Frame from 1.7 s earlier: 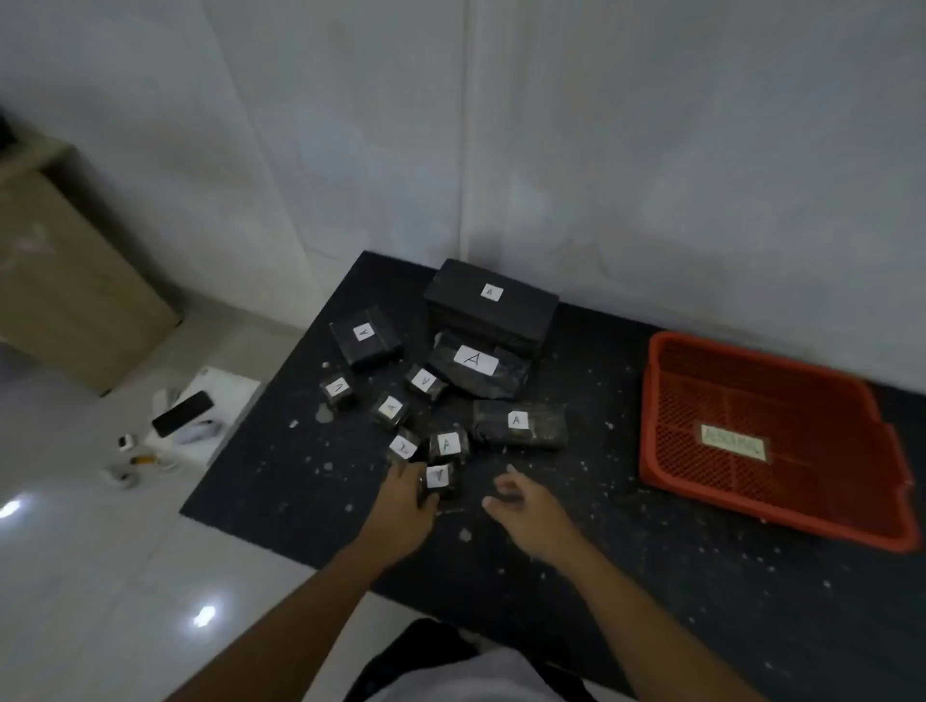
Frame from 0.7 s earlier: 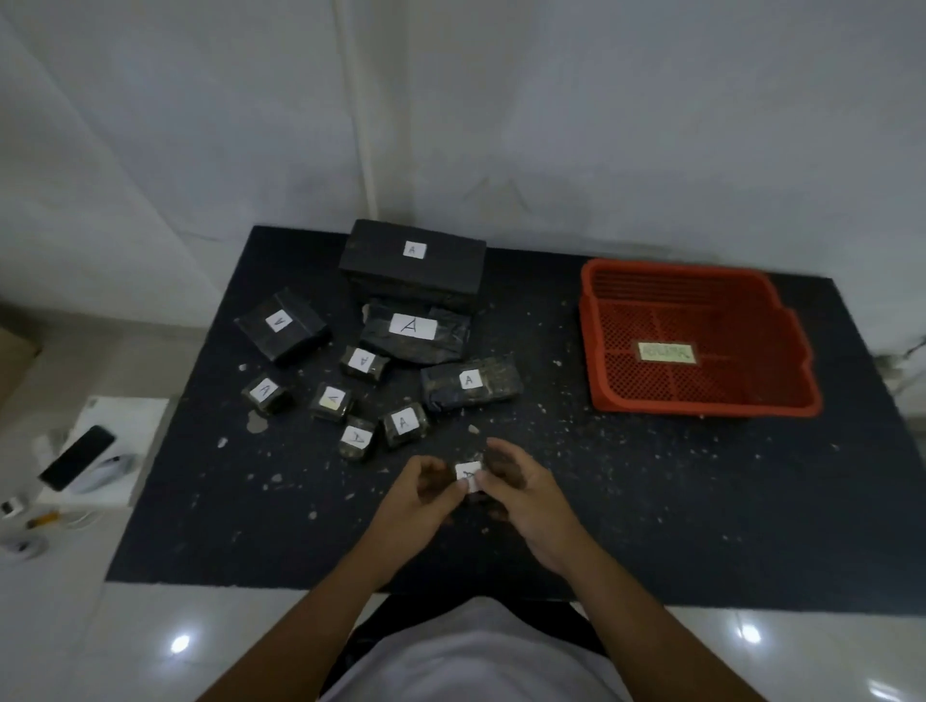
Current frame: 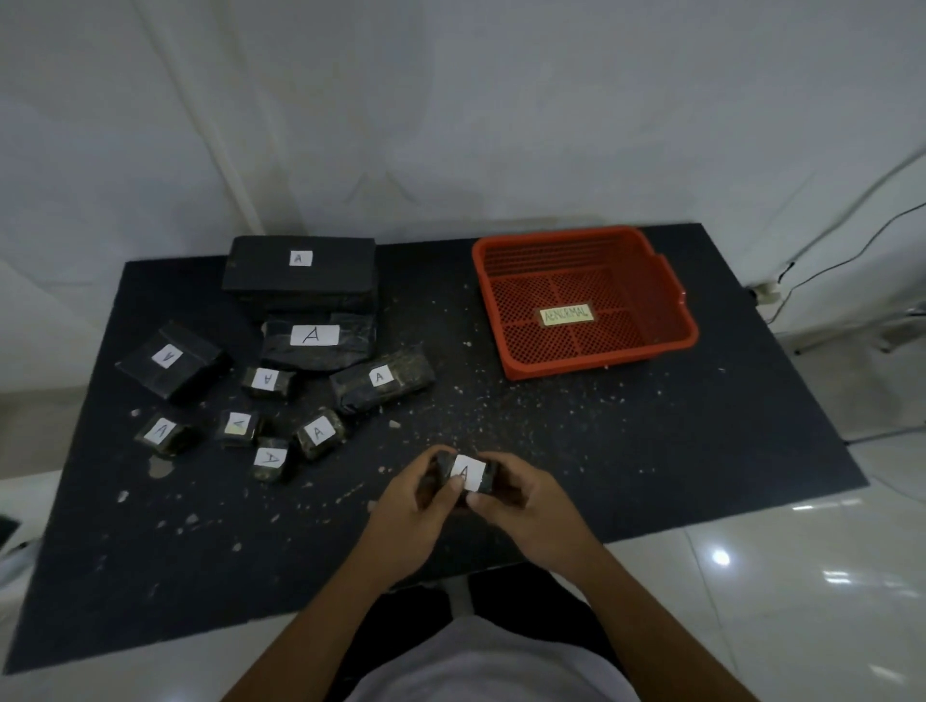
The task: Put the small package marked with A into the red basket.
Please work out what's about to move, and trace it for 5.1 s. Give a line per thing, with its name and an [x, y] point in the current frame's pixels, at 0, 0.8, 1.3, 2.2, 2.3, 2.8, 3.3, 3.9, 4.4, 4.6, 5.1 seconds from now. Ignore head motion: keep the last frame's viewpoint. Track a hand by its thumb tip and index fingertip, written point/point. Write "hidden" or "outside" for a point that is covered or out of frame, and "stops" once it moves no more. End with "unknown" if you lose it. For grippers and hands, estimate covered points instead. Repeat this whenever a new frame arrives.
small black package marked A: [467, 473] [552, 333] [523, 282] [508, 275] stops
small black package marked A: [272, 459] [272, 459] [272, 459] [272, 459] [272, 459] [272, 459] [268, 457] [289, 442] [379, 399] [413, 386] [478, 361]
left hand: [462, 478]/[466, 458] [542, 315]/[531, 305] [502, 323]/[499, 289] [497, 319]/[490, 305] [487, 326]/[477, 312] [356, 405]/[352, 392] [256, 483]/[224, 462] [268, 454]/[260, 432] [373, 402]/[367, 364] [411, 388]/[408, 355] [482, 370]/[479, 347]
right hand: [471, 500]/[470, 463] [565, 332]/[568, 318] [536, 279]/[539, 279] [539, 275]/[539, 272] [538, 276]/[536, 272] [421, 347]/[418, 341] [281, 459]/[283, 440] [280, 450]/[284, 422] [389, 402]/[381, 387] [422, 384]/[413, 372] [486, 381]/[478, 348]

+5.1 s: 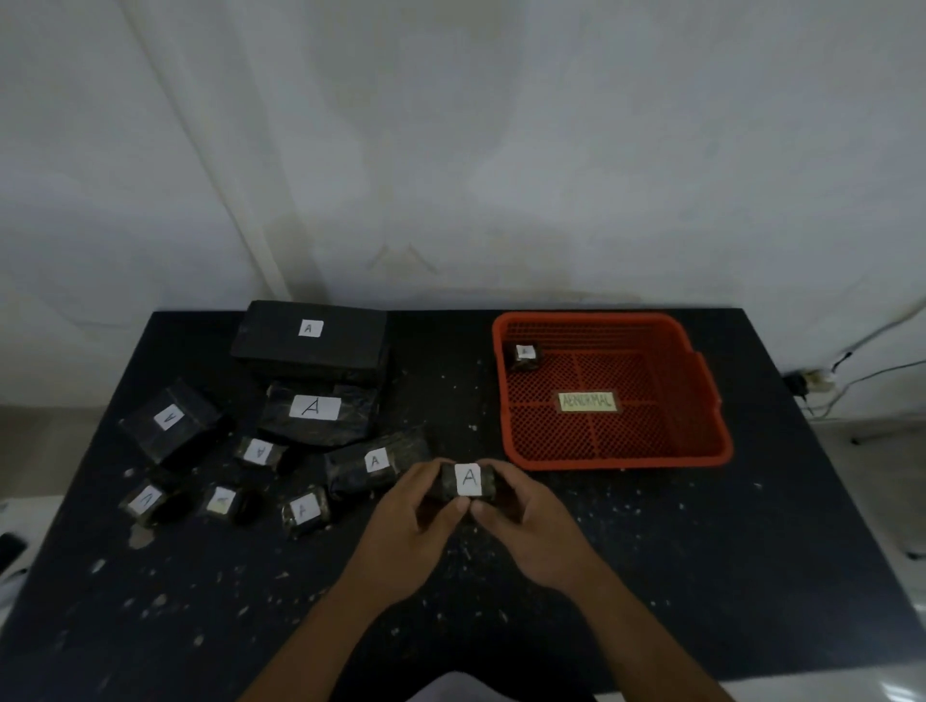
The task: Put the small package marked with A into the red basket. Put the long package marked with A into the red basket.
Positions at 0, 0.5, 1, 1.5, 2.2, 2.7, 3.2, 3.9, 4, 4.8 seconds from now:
small black package marked A: [467, 481] [503, 483] [522, 470] [548, 436] [540, 371] [522, 374] stops
long black package marked A: [378, 463] [378, 463] [378, 463] [378, 463] [378, 463] [378, 463] [378, 463] [378, 461] [377, 462] [434, 497]
left hand: [467, 499]/[467, 469] [493, 492]/[502, 456] [508, 466]/[516, 437] [533, 424]/[534, 407] [509, 389]/[504, 377] [508, 389]/[504, 376] [495, 392]/[487, 380] [339, 485]/[329, 473] [339, 482]/[328, 472] [381, 491]/[379, 480]
right hand: [473, 506]/[467, 467] [517, 504]/[511, 459] [535, 485]/[529, 450] [559, 441]/[561, 422] [550, 375]/[556, 373] [531, 374]/[536, 380] [544, 372]/[543, 367] [404, 458]/[428, 437] [397, 454]/[430, 438] [454, 456]/[455, 465]

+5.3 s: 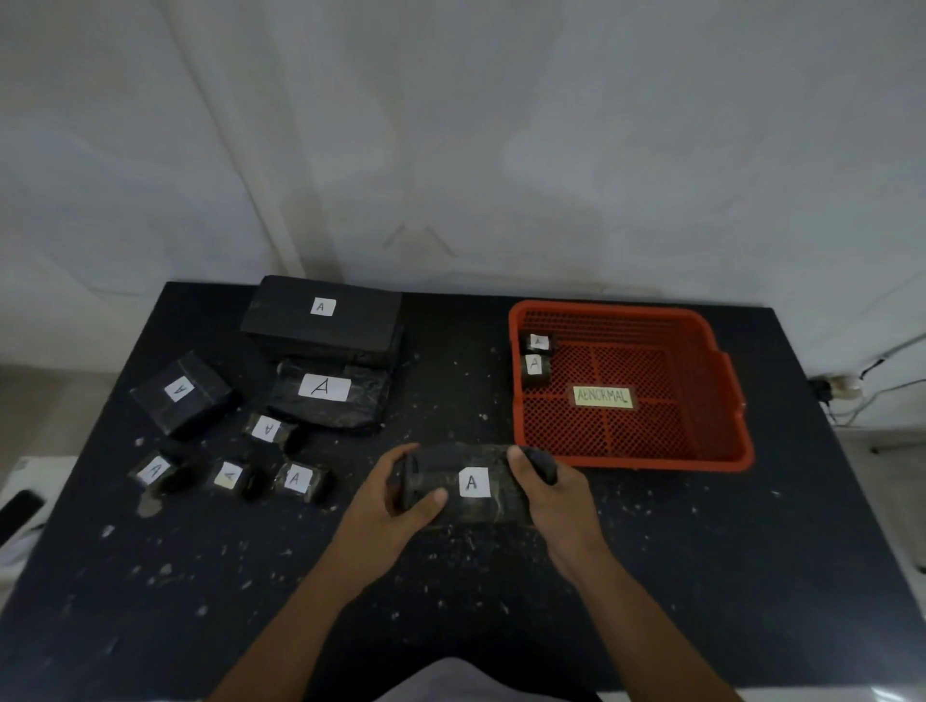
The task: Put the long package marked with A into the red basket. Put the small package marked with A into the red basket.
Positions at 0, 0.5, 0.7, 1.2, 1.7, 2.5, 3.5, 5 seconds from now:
long black package marked A: [475, 485] [485, 471] [491, 472] [493, 478] [517, 460] [632, 363] [598, 350] [599, 356]
left hand: [442, 500]/[427, 451] [455, 476]/[436, 432] [482, 516]/[452, 437] [471, 486]/[464, 462] [497, 466]/[479, 424] [537, 379]/[535, 362] [527, 383]/[526, 360] [246, 522]/[247, 498]
right hand: [508, 449]/[500, 461] [518, 479]/[539, 425] [547, 456]/[532, 446] [530, 487]/[532, 453] [562, 496]/[571, 430] [669, 362]/[671, 353] [636, 347]/[635, 354] [293, 505]/[316, 453]

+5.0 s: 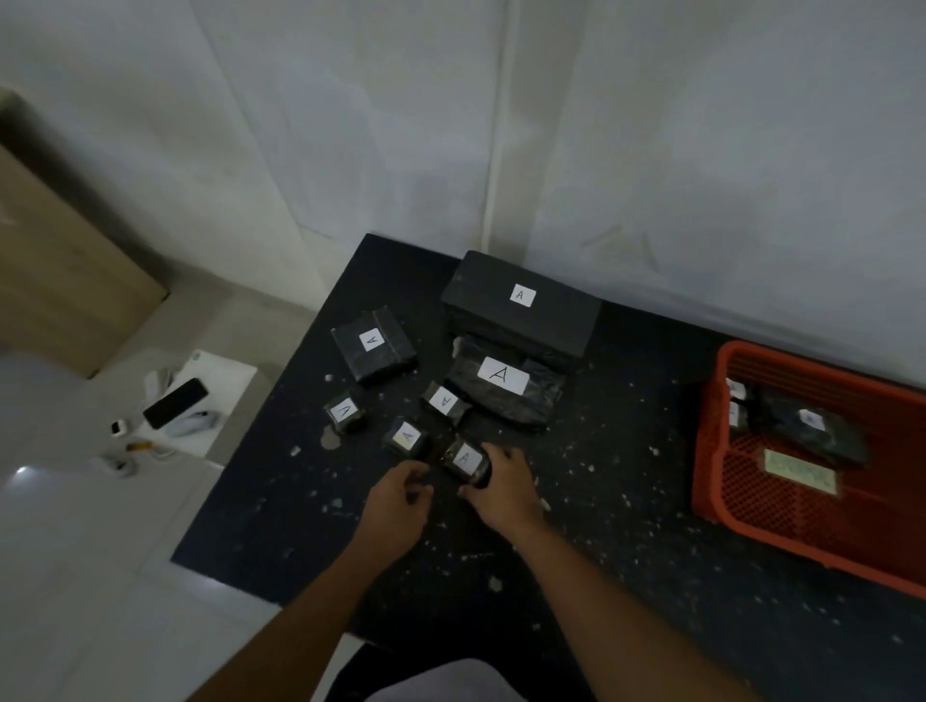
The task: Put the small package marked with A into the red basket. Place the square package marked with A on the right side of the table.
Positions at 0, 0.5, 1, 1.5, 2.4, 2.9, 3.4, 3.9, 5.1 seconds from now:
small black package marked A: [466, 462] [507, 488] [640, 553] [769, 585] [830, 576] [824, 564] [810, 522] [746, 457] [743, 454]
left hand: [427, 490]/[426, 466] [487, 514]/[490, 450] [628, 573]/[639, 532] [757, 569]/[768, 562] [836, 603]/[836, 559] [818, 584]/[822, 541] [791, 542]/[782, 480] [729, 495]/[724, 457] [527, 415]/[521, 397]
right hand: [463, 486]/[487, 440] [513, 520]/[516, 479] [637, 585]/[639, 546] [799, 583]/[779, 536] [837, 635]/[838, 562] [832, 607]/[831, 554] [828, 538]/[832, 505] [762, 469]/[765, 458] [614, 390]/[621, 373]

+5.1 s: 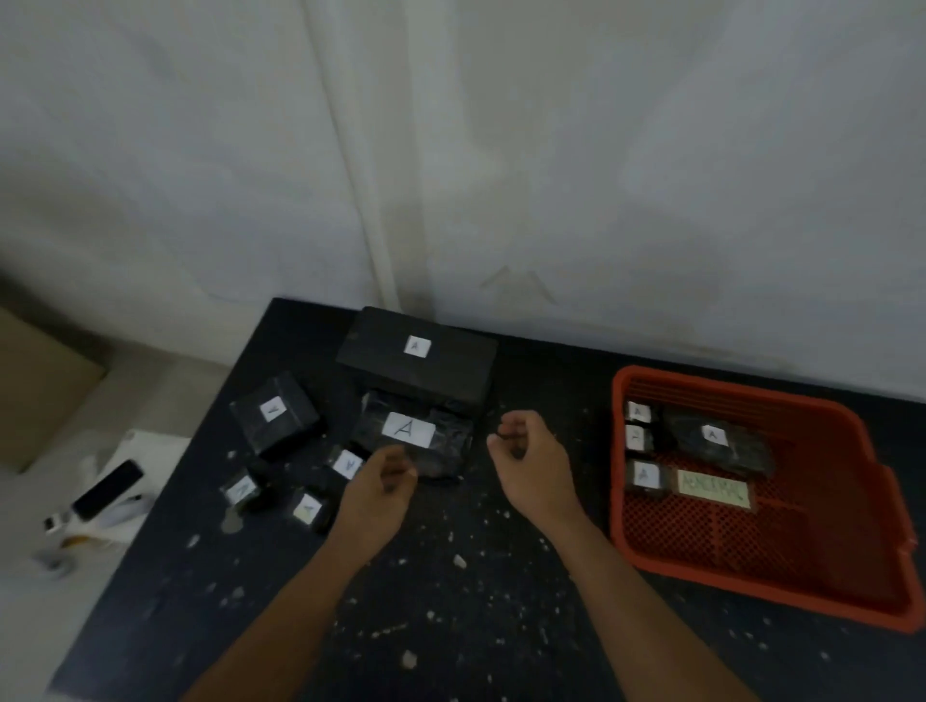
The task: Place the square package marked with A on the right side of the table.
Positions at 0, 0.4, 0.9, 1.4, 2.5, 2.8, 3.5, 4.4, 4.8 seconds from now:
square black package marked A: [275, 412] [275, 412] [272, 404] [347, 429] outside outside outside outside outside
left hand: [412, 474]/[408, 454] [263, 431]/[255, 422] [251, 417]/[241, 408] [314, 441]/[302, 419] outside/[720, 670] outside/[728, 683] outside outside/[806, 675] outside
right hand: [490, 439]/[499, 419] [317, 424]/[333, 403] [274, 407]/[308, 390] [366, 419]/[378, 402] outside outside outside outside outside

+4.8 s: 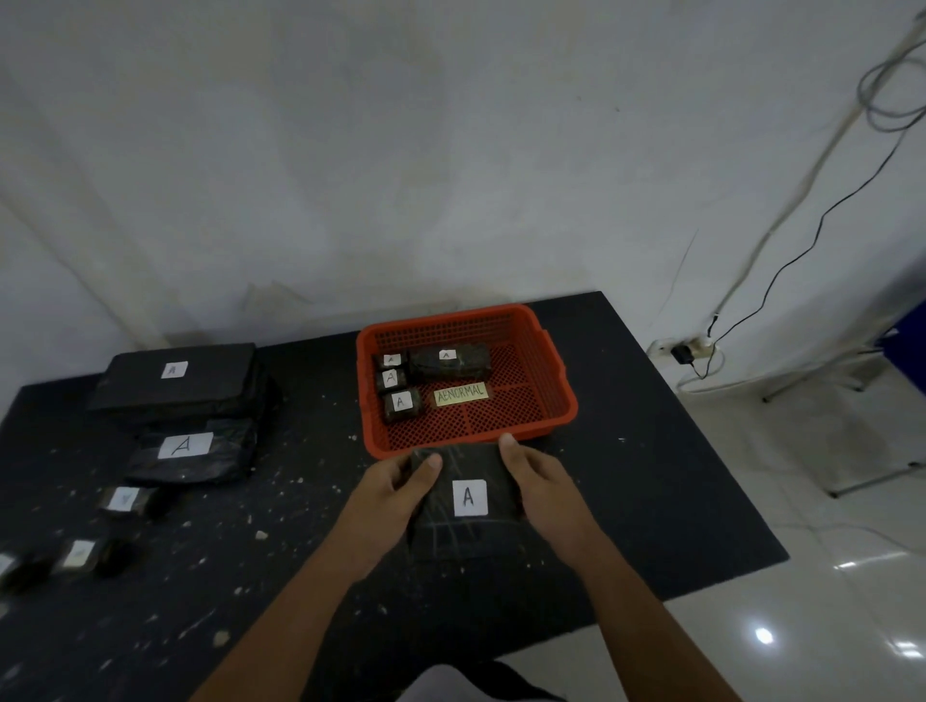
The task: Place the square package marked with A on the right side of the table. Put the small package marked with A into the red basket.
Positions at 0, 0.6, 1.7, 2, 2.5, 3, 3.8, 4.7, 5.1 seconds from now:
square black package marked A: [467, 501] [448, 474] [503, 478] [511, 461] [546, 466] [596, 506] [622, 496] hidden hidden
left hand: [438, 458]/[453, 465] [484, 494]/[477, 473] [469, 491]/[478, 468] [479, 476]/[473, 448] [555, 494]/[563, 478] [550, 536]/[544, 516] [433, 507]/[446, 503] [8, 599]/[9, 590] [26, 580]/[31, 567]
right hand: [496, 435]/[480, 482] [490, 466]/[474, 464] [541, 439]/[509, 452] [516, 486]/[518, 454] [568, 505]/[570, 493] [627, 537]/[627, 530] [564, 499]/[580, 488] [74, 550]/[91, 526] [44, 563]/[78, 539]

